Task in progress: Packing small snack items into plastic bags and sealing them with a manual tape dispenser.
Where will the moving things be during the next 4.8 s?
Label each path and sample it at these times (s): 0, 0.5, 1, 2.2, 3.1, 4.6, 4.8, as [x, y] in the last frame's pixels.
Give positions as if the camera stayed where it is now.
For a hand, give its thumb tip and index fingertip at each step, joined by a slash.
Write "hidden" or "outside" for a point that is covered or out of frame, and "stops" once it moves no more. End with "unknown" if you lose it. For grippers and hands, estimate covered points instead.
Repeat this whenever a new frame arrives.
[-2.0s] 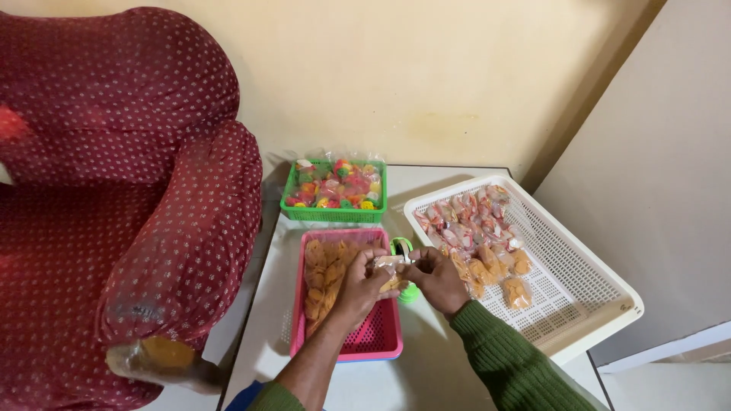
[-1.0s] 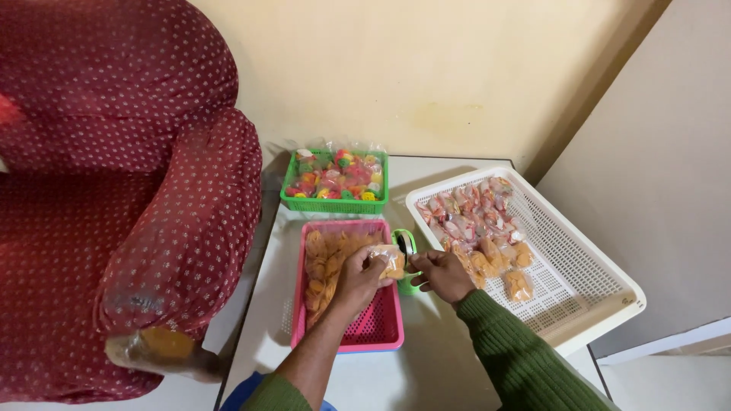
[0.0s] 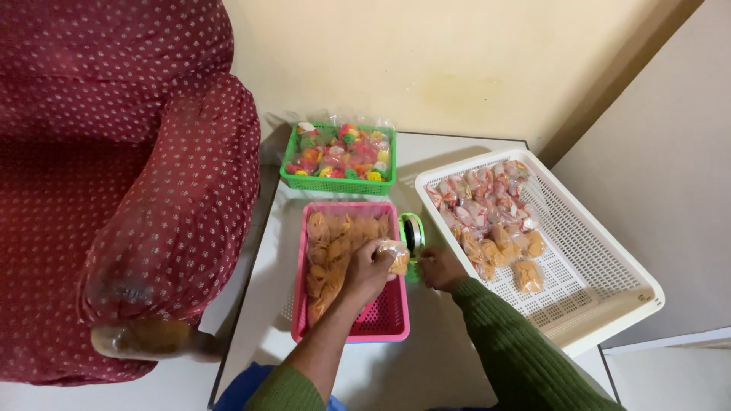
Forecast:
right hand: [426, 253]/[421, 257] [421, 259]/[420, 266] [424, 263]/[420, 276] [422, 270]/[421, 279] [420, 270]/[419, 277] [402, 256]/[399, 259] [401, 257]/[398, 260]

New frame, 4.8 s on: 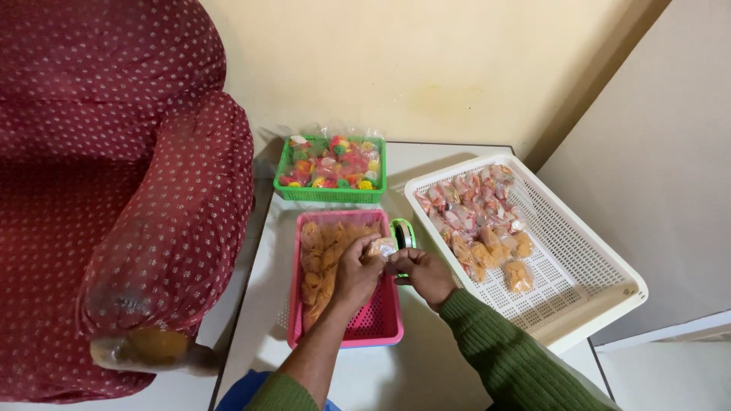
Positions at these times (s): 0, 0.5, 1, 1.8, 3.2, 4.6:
clear bag of tan snacks: [382, 249] [386, 250] [388, 249] [386, 247] [390, 249] [460, 247]
left hand: [379, 259]/[377, 234] [384, 260]/[386, 235] [386, 260]/[387, 235] [386, 259]/[385, 231] [389, 253]/[388, 233] [444, 262]/[444, 233]
right hand: [392, 261]/[389, 264] [390, 257]/[389, 264] [390, 252]/[391, 264] [390, 251]/[397, 265] [395, 254]/[399, 265] [449, 262]/[457, 244]

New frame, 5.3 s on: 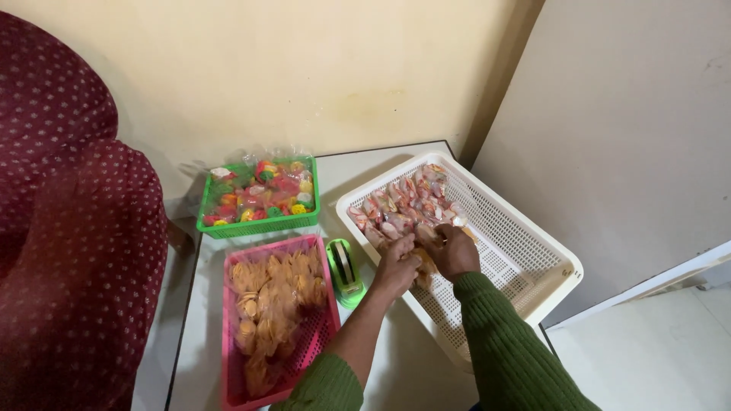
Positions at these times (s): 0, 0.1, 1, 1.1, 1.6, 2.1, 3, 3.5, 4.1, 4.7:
clear bag of tan snacks: [428, 235] [424, 242] [419, 248] stops
clear bag of tan snacks: [259, 374] [259, 374] [259, 374] [259, 374] [259, 374] [266, 376] [315, 320] [318, 300] [314, 291] [319, 288]
left hand: [421, 256]/[411, 236] [417, 253]/[407, 234] [295, 300]/[302, 293] [280, 312]/[286, 305] [280, 364]/[261, 339] [244, 359]/[251, 358] [287, 329]/[283, 313] [299, 289]/[299, 281] [309, 272]/[303, 266] [301, 271]/[298, 264]
right hand: [422, 245]/[434, 234] [416, 249]/[427, 232] [370, 269]/[371, 262] [352, 286]/[355, 285] [303, 366]/[306, 360] [277, 388]/[266, 372] [312, 303]/[307, 308] [333, 267]/[323, 270] [322, 279]/[322, 275] [328, 267]/[325, 266]

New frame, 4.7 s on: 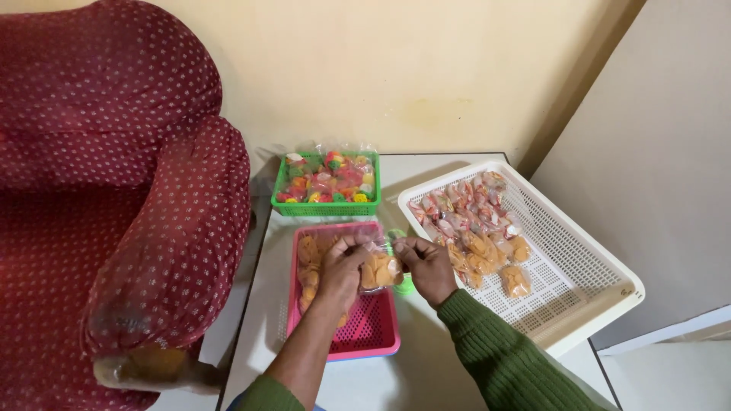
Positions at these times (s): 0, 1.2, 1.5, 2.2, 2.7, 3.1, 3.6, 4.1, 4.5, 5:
clear bag of tan snacks: [380, 267] [376, 279] [374, 282] [372, 281] [371, 283] [376, 287] [377, 286] [377, 289] [372, 285] [371, 288]
left hand: [375, 244]/[373, 238] [345, 227]/[376, 229] [376, 245]/[377, 241] [362, 244]/[369, 243] [361, 241]/[369, 243] [374, 240]/[378, 244] [368, 243]/[372, 243] stops
right hand: [395, 247]/[391, 246] [377, 265]/[383, 263] [369, 271]/[375, 267] [389, 266]/[387, 263] [389, 268]/[376, 260] [396, 253]/[388, 254] [394, 257]/[391, 253] [375, 267]/[377, 265] [385, 269]/[384, 267] [380, 263]/[374, 264]

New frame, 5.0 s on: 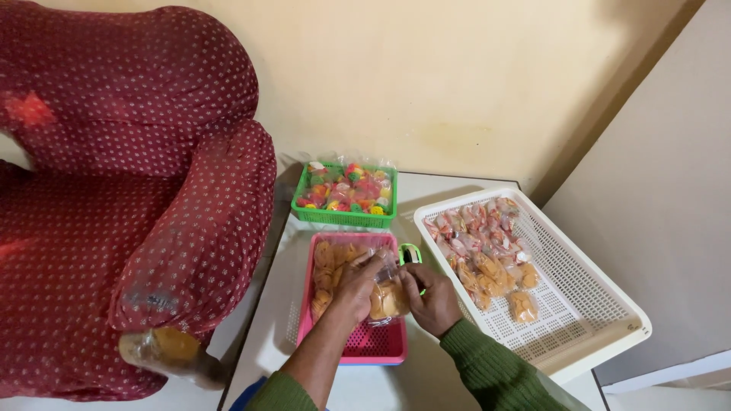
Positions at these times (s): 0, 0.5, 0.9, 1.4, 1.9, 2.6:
clear bag of tan snacks: [386, 296] [390, 301] [393, 293] [396, 306] [406, 299] [406, 299]
left hand: [391, 251]/[391, 253] [401, 252]/[399, 255] [398, 265]/[394, 265] [411, 284]/[408, 274] [404, 279]/[404, 272] [409, 270]/[411, 276]
right hand: [400, 271]/[394, 271] [394, 277]/[397, 287] [402, 271]/[394, 279] [406, 271]/[405, 266] [418, 260]/[416, 256] [416, 260]/[413, 255]

